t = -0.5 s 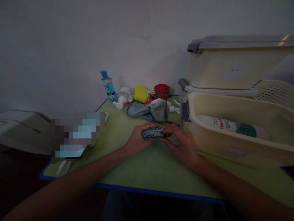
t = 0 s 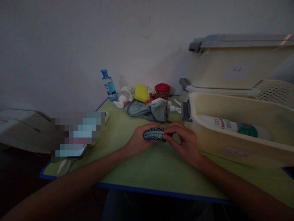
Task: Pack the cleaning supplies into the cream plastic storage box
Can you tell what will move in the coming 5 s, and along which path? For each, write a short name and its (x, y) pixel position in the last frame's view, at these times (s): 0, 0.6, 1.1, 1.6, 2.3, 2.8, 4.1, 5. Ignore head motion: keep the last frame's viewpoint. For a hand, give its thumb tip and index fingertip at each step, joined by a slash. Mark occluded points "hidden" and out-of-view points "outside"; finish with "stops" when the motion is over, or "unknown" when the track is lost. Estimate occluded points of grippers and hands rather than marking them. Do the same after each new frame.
teal mesh cleaning cloth: (154, 135) (155, 137) (155, 133) (160, 137) (161, 145) (160, 148) stops
left hand: (162, 140)/(162, 130) (165, 144)/(162, 134) (162, 138)/(154, 131) (158, 138)/(161, 135) (159, 132)/(159, 134) (158, 131)/(158, 137) (159, 148)/(158, 133) (163, 147)/(161, 136)
right hand: (164, 134)/(163, 135) (163, 134)/(163, 136) (158, 138)/(160, 132) (156, 140)/(158, 134) (161, 131)/(161, 138) (163, 133)/(161, 132) stops

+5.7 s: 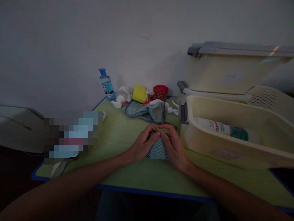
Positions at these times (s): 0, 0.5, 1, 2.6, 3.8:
teal mesh cleaning cloth: (158, 148) (157, 146) (158, 131) (159, 147) (157, 109)
left hand: (160, 131)/(158, 135) (157, 129)/(152, 139) (150, 125)/(149, 129) (153, 142)/(153, 139) (153, 113)/(150, 109)
right hand: (162, 132)/(158, 128) (159, 133)/(159, 124) (156, 139)/(158, 136) (164, 144)/(159, 146) (169, 153)/(167, 145)

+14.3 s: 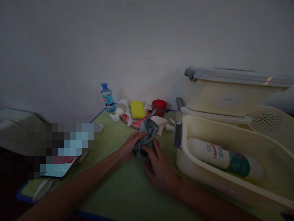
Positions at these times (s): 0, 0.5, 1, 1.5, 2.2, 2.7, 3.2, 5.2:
teal mesh cleaning cloth: (146, 135) (150, 113) (153, 90) (161, 116) (161, 116) (161, 116) (161, 116) (166, 117)
yellow and green sponge: (138, 109) (138, 109) (138, 109) (139, 111) (128, 95) (143, 108) (139, 111) (139, 111)
off-white rubber glove: hidden hidden hidden hidden (131, 113) (131, 113) (130, 115) (145, 170)
right hand: (147, 162)/(140, 145) (148, 162)/(141, 143) (148, 165)/(138, 148) (148, 165)/(136, 151) (147, 166)/(136, 154) (147, 166)/(135, 155) (147, 166)/(135, 156) (144, 171)/(147, 173)

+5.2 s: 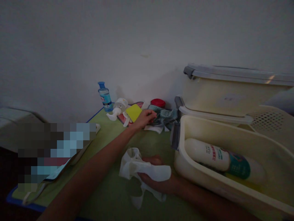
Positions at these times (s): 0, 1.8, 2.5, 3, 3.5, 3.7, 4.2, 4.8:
teal mesh cleaning cloth: (164, 117) (167, 124) stops
off-white rubber glove: (142, 172) (143, 158) (142, 160) (142, 161) (142, 160) (142, 160) (142, 160) (143, 167)
white rubber glove: (154, 128) (151, 111) (152, 121) stops
off-white rubber glove: (146, 105) (146, 105) (146, 105) (146, 105) (147, 105) (145, 99) (138, 108) (133, 118)
left hand: (156, 114)/(155, 119) (140, 101)/(144, 99) (124, 119)/(125, 120) (132, 108)/(135, 107) (149, 111)/(150, 110) (140, 99)/(143, 97) (133, 99)/(137, 103) (145, 145)/(145, 141)
right hand: (140, 173)/(144, 175) (144, 149)/(145, 146) (142, 150)/(149, 160) (142, 151)/(148, 157) unknown

